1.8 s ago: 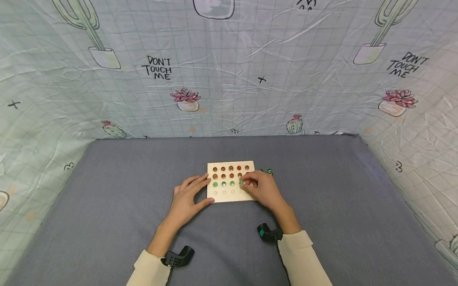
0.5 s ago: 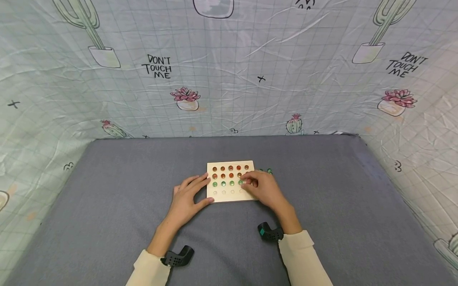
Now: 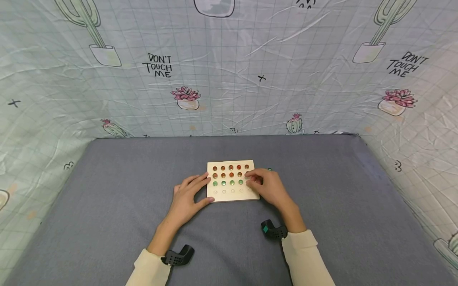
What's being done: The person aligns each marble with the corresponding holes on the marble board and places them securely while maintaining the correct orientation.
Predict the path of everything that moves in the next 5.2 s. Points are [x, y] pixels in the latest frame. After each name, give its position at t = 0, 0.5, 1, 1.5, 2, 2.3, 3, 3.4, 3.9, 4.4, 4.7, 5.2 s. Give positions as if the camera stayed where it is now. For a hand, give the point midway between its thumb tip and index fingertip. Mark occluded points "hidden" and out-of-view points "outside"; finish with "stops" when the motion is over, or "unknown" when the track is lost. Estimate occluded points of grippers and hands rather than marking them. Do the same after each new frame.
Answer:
green glass marble: hidden hidden hidden [267, 175] [267, 175] [268, 175] [267, 175] [267, 174] [265, 174] [258, 177] [256, 177] [252, 179]
right hand: [245, 180] [253, 176] [262, 173] [268, 173] [266, 176] [265, 176] [264, 177] [265, 176] [263, 175] [256, 178] [253, 179] [250, 181]

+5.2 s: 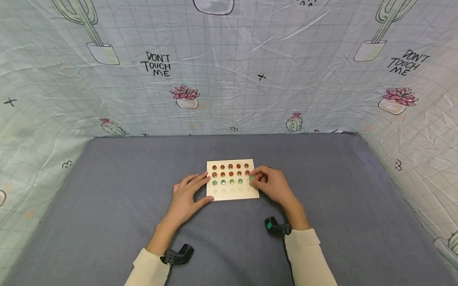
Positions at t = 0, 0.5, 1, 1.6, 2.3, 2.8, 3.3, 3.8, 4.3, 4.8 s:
right hand: [249, 180] [247, 181] [246, 180] [247, 180] [248, 180] [259, 175] [269, 174] stops

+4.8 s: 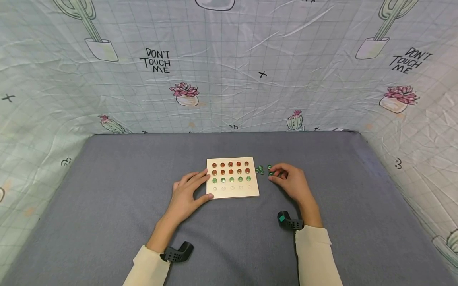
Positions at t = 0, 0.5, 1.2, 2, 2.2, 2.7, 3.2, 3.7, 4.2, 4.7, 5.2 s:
green glass marble: [271, 173] [271, 174] [272, 174] [254, 175] [250, 176] [241, 178] [232, 182] [227, 184] [220, 187] [216, 188] [215, 188]
right hand: [269, 175] [269, 176] [269, 176] [251, 177] [247, 178] [238, 180] [229, 184] [224, 186] [216, 189] [211, 190] [212, 189]

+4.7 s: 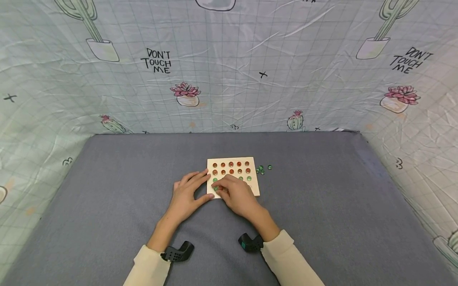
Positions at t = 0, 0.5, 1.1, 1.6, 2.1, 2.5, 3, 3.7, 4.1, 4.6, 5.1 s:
right hand: [212, 190] [212, 189] [212, 188] [212, 188] [229, 175] [242, 168] [257, 163] [275, 163] [276, 166] [271, 167] [268, 167]

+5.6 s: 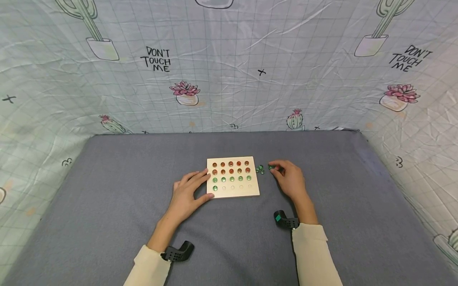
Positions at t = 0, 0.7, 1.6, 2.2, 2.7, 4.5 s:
green glass marble: [271, 168] [272, 166] [263, 167] [252, 170] [245, 173] [224, 187]
right hand: [269, 168] [271, 167] [260, 169] [249, 172] [241, 175] [221, 189]

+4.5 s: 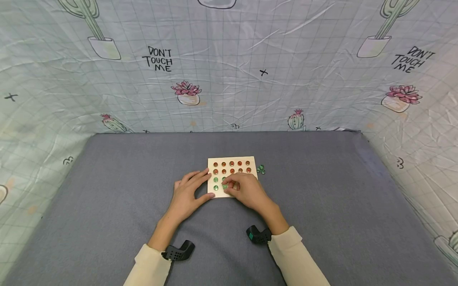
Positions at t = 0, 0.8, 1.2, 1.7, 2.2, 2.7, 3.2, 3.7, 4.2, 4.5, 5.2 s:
right hand: [222, 189] [223, 189] [230, 181] [242, 172] [256, 165] [263, 164] [262, 170] stops

